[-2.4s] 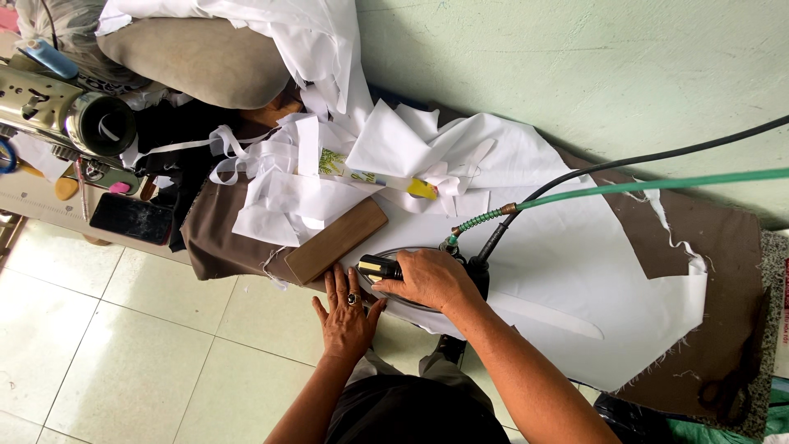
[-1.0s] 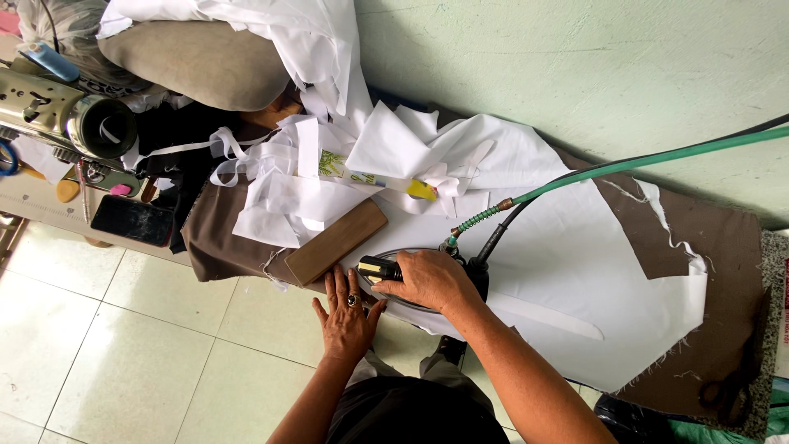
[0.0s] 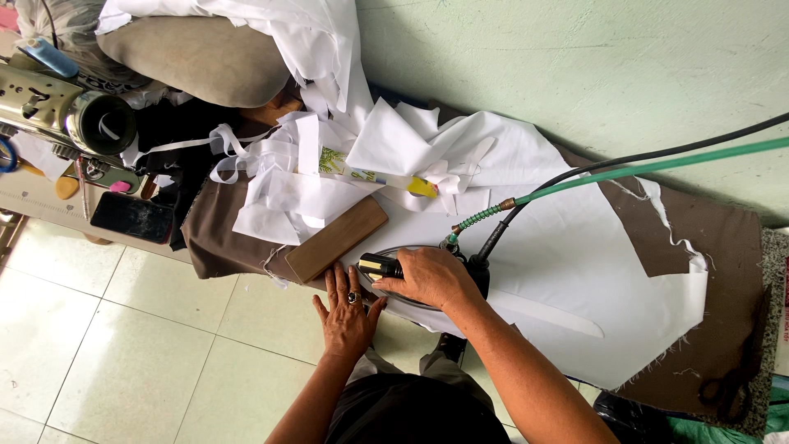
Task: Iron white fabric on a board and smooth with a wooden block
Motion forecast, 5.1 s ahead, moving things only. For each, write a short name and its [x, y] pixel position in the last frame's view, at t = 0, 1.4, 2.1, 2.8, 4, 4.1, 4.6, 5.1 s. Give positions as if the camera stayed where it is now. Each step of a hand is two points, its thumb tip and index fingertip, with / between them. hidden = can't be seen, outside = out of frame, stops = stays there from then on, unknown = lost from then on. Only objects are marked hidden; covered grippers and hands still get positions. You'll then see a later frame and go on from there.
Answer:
black steam iron: [419, 277] [419, 277] [447, 282] [564, 316] [545, 278] [550, 277] [482, 272] [431, 281]
brown wooden block: [337, 238] [337, 238] [341, 234] [432, 286] [382, 254] [374, 254] [349, 246] [338, 250]
right hand: [376, 281]/[407, 269] [376, 280]/[406, 269] [408, 289]/[438, 277] [539, 327]/[559, 312] [527, 263]/[546, 263] [537, 261]/[551, 260] [462, 259]/[476, 262] [405, 284]/[413, 271]

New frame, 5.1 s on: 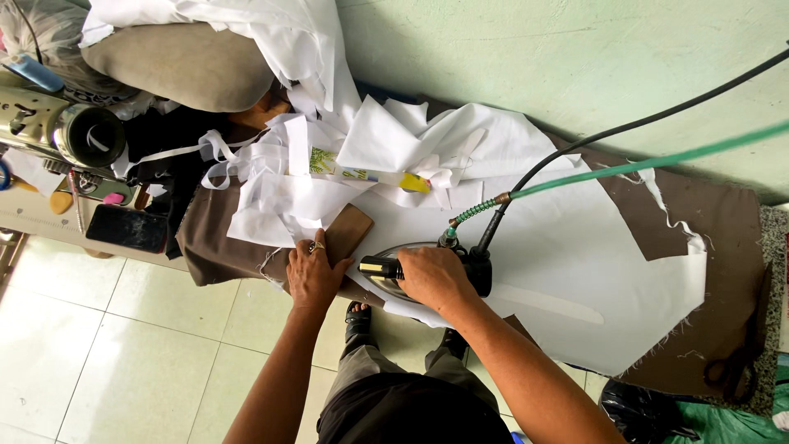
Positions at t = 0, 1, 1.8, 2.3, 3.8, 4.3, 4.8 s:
black steam iron: [425, 275] [504, 291] [513, 292] [516, 292] [542, 288] [588, 279] [550, 313]
brown wooden block: [330, 249] [332, 249] [333, 249] [371, 262] stops
left hand: [350, 263]/[319, 231] [350, 264]/[319, 234] [350, 264]/[319, 234] [377, 286]/[376, 242] [383, 280]/[373, 235] [469, 353]/[462, 334] [612, 392]/[615, 356]
right hand: [399, 280]/[407, 266] [488, 292]/[498, 282] [499, 294]/[509, 285] [496, 295]/[508, 285] [524, 266]/[541, 284] [587, 256]/[582, 264] [520, 318]/[534, 301]

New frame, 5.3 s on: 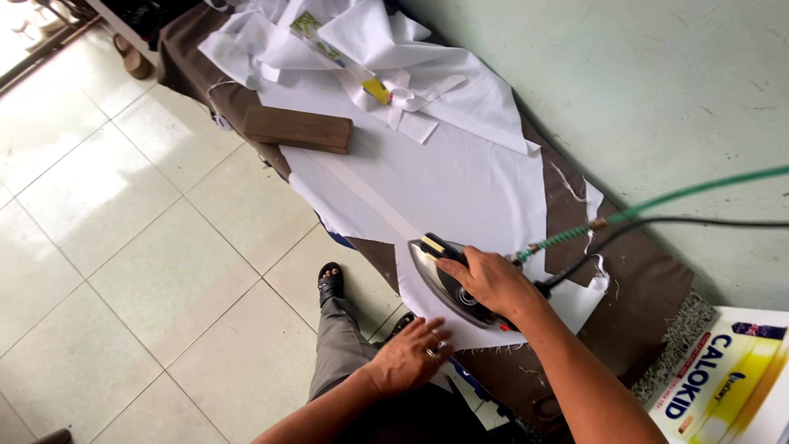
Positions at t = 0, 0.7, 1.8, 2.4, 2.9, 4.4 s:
black steam iron: [466, 285] [469, 295] [445, 266] [444, 264] [443, 261] [403, 213]
brown wooden block: [298, 130] [298, 130] [298, 130] [298, 130] [299, 124] [275, 89]
left hand: [444, 355]/[450, 347] [378, 200]/[394, 202] [357, 234]/[354, 214] [328, 199]/[342, 188] [312, 131]/[331, 109] [351, 213]/[332, 180]
right hand: [441, 259]/[465, 274] [453, 277]/[479, 296] [432, 251]/[461, 269] [429, 252]/[459, 268] [432, 253]/[461, 269] [383, 193]/[413, 218]

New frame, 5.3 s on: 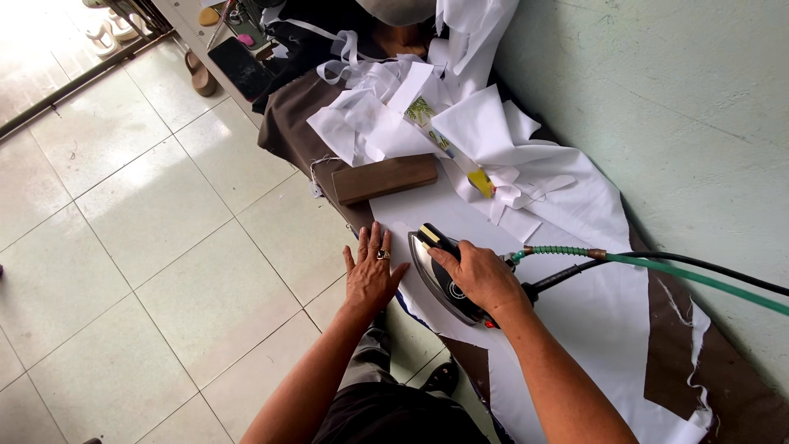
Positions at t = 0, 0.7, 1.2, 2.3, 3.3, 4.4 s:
black steam iron: [456, 277] [433, 253] [431, 252] [432, 252] [515, 336] outside
brown wooden block: [385, 179] [385, 179] [385, 179] [385, 179] [388, 178] [526, 349]
left hand: [408, 266]/[388, 232] [399, 272]/[386, 234] [398, 272]/[384, 234] [397, 273]/[384, 234] [381, 187]/[382, 171] [501, 353]/[539, 338]
right hand: [435, 248]/[459, 265] [405, 221]/[434, 238] [404, 219]/[432, 236] [403, 219]/[432, 236] [497, 317]/[521, 338] [627, 425]/outside

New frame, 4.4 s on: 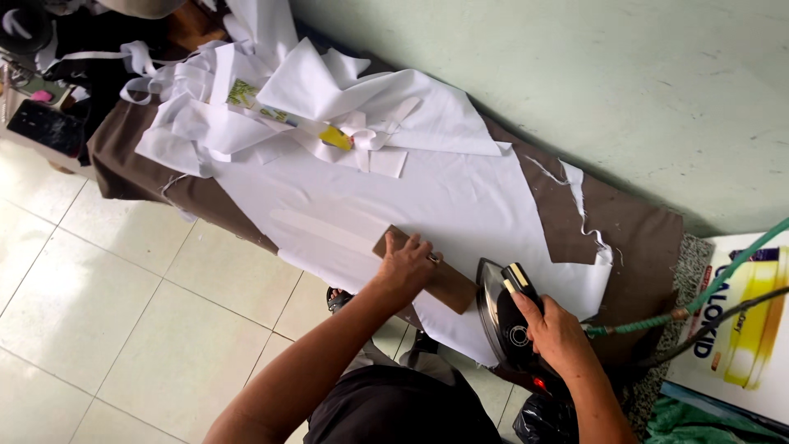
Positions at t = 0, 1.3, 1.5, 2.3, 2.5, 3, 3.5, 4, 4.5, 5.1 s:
black steam iron: [518, 319] [429, 248] [410, 225] [329, 221] [368, 240] [463, 287] [503, 303] [520, 312] [583, 314] [634, 221]
brown wooden block: [425, 269] [265, 191] [253, 188] [235, 187] [269, 207] [357, 233] [413, 253] [430, 261] [476, 289] [457, 279]
left hand: [413, 283]/[441, 254] [278, 213]/[249, 185] [271, 212]/[241, 184] [260, 214]/[239, 181] [280, 235]/[285, 209] [351, 260]/[374, 226] [394, 271]/[420, 248] [412, 270]/[437, 258] [456, 293]/[476, 281] [440, 278]/[449, 273]
right hand: [517, 291]/[526, 326] [407, 227]/[433, 247] [392, 195]/[418, 218] [304, 223]/[345, 227] [356, 248]/[393, 249] [462, 276]/[481, 292] [499, 282]/[514, 303] [520, 286]/[524, 314] [572, 308]/[583, 315] [608, 241]/[624, 247]

